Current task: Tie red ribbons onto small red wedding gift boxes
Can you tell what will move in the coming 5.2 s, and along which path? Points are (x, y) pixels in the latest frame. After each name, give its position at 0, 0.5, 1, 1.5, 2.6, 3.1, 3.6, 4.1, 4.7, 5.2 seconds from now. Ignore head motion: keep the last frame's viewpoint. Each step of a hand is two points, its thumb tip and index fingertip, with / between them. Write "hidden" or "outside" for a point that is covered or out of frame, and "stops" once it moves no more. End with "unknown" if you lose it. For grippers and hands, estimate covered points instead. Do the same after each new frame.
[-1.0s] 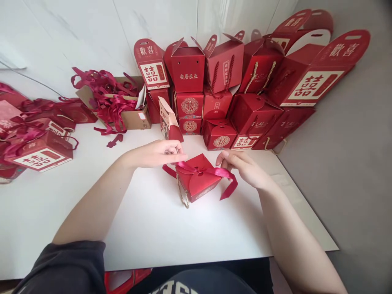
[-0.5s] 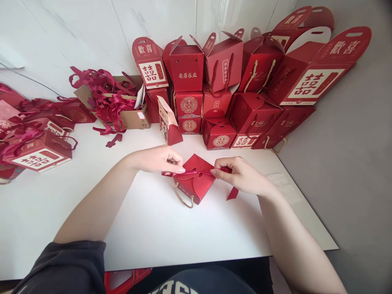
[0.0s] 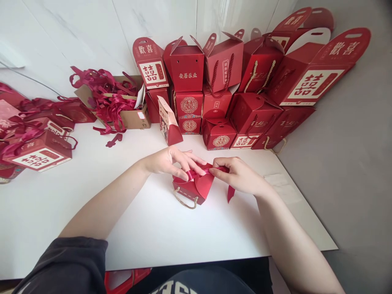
left hand: (190, 182)/(189, 183) (197, 172)/(200, 166) (196, 176)/(200, 170) (198, 173)/(198, 172) (198, 165)/(192, 172) (198, 177)/(188, 169) (193, 167)/(198, 168) (197, 165)/(199, 169) (195, 165)/(195, 158) (197, 166)/(192, 167)
right hand: (211, 170)/(223, 177) (211, 170)/(220, 177) (202, 173)/(196, 173) (200, 173)/(191, 171) (200, 168)/(200, 171) (205, 175)/(197, 176) (205, 172)/(205, 170) (202, 166)/(199, 166) (206, 166)/(204, 168) (206, 167)/(205, 168)

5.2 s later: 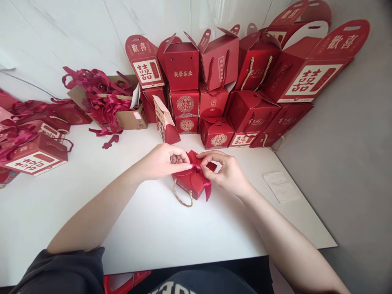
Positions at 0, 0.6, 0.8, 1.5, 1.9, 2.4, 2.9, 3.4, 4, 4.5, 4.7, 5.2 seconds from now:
red satin ribbon: (197, 167) (199, 168) (199, 166) (198, 169) (197, 170) (200, 172) (201, 174) stops
left hand: (194, 167)/(189, 168) (183, 170)/(179, 172) (189, 169)/(191, 164) (194, 170)/(184, 171) (193, 176)/(187, 165) (195, 177)/(191, 174) (199, 179)/(176, 175) (200, 186)/(176, 175) (207, 186)/(180, 180) (205, 186)/(180, 181) (206, 187)/(179, 180) (203, 184)/(180, 178)
right hand: (203, 168)/(202, 169) (215, 165)/(216, 166) (213, 160)/(208, 160) (208, 162)/(209, 169) (205, 167)/(209, 173) (206, 165)/(211, 171) (206, 164)/(210, 175) (207, 160)/(215, 172) (206, 163)/(211, 176) (206, 167)/(211, 175) (206, 165)/(211, 174) (207, 169)/(217, 177)

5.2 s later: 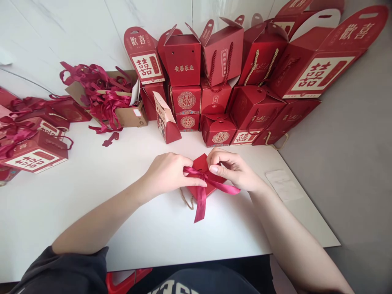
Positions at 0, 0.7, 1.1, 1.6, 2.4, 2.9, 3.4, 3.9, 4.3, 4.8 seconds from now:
small red gift box with rope handles: (202, 177) (202, 179) (202, 179) (203, 179) (211, 179) (211, 180) (207, 174) (204, 176) stops
red satin ribbon: (204, 175) (205, 176) (206, 177) (204, 176) (212, 174) (211, 174) (203, 170) stops
left hand: (204, 182)/(181, 176) (207, 183)/(183, 179) (208, 184)/(183, 180) (206, 188)/(183, 179) (192, 176)/(204, 179) (191, 169)/(196, 174) (206, 177)/(186, 169) (206, 177)/(184, 170) (198, 158)/(182, 167) (201, 162)/(180, 166)
right hand: (210, 167)/(219, 175) (207, 168)/(214, 178) (206, 164)/(214, 174) (210, 163)/(222, 165) (221, 160)/(226, 162) (215, 167)/(222, 172) (214, 162)/(226, 173) (215, 169)/(227, 180) (211, 164)/(223, 177) (222, 175)/(239, 185)

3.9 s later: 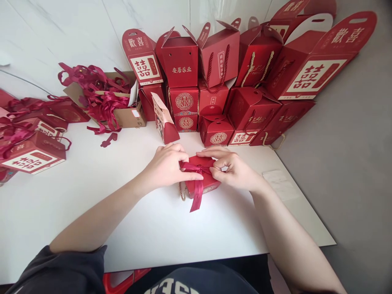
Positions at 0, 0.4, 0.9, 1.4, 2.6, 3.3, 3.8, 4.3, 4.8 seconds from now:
small red gift box with rope handles: (202, 176) (201, 173) (201, 174) (199, 179) (202, 175) (197, 174) (196, 174) (197, 173) (194, 174)
left hand: (203, 178)/(182, 171) (195, 159)/(180, 168) (199, 163)/(178, 167) (203, 184)/(181, 172) (199, 174)/(183, 169) (195, 183)/(189, 167) (194, 181)/(185, 168) (189, 158)/(176, 167) (190, 160)/(171, 162)
right hand: (213, 169)/(224, 181) (209, 164)/(221, 177) (219, 175)/(236, 185) (207, 167)/(212, 174) (216, 157)/(220, 167) (209, 158)/(216, 169) (211, 159)/(217, 170) (213, 156)/(219, 168) (210, 174)/(219, 184)

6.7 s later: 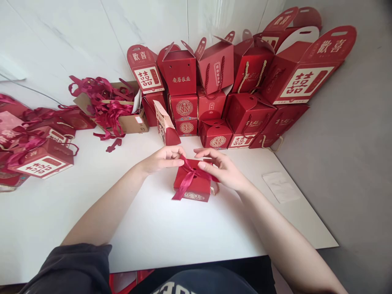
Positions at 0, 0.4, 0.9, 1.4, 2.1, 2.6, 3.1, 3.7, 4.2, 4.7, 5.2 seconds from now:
small red gift box with rope handles: (194, 180) (194, 182) (196, 178) (199, 181) (198, 196) (196, 195) (196, 195) (189, 188) (184, 188) (184, 188) (185, 191)
red satin ribbon: (193, 172) (195, 174) (197, 171) (200, 175) (196, 190) (195, 189) (195, 190) (187, 180) (183, 182) stops
left hand: (185, 162)/(185, 161) (177, 176)/(167, 194) (185, 192)/(184, 195) (175, 182)/(170, 188) (196, 191)/(195, 191) (191, 194)/(192, 186) (175, 194)/(181, 183) (171, 176)/(162, 187) (175, 172)/(161, 184) (173, 176)/(167, 191) (172, 173)/(165, 186)
right hand: (199, 164)/(197, 161) (207, 161)/(212, 171) (205, 164)/(209, 172) (206, 164)/(209, 168) (196, 178)/(203, 186) (199, 169)/(206, 181) (210, 171)/(220, 188) (204, 173)/(210, 183) (200, 178)/(207, 185) (183, 185)/(184, 182) (186, 184)/(187, 178)

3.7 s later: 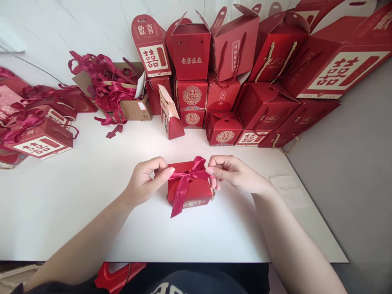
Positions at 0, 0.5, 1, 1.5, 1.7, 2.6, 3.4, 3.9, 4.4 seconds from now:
small red gift box with rope handles: (190, 184) (184, 183) (185, 184) (185, 187) (185, 187) (185, 187) (105, 150) (29, 143) outside
red satin ribbon: (188, 175) (183, 176) (178, 178) (181, 178) (185, 180) (185, 180) (95, 135) (9, 122) outside
left hand: (171, 169)/(161, 180) (175, 165)/(159, 177) (172, 169)/(165, 185) (172, 166)/(164, 178) (169, 166)/(170, 162) (169, 169)/(172, 168) (106, 164)/(84, 126) unknown
right hand: (207, 170)/(213, 180) (203, 175)/(210, 183) (184, 180)/(184, 177) (187, 180)/(188, 172) (207, 162)/(208, 161) (210, 175)/(208, 175) (208, 157)/(207, 156) (204, 161)/(205, 164) (202, 162)/(201, 166)

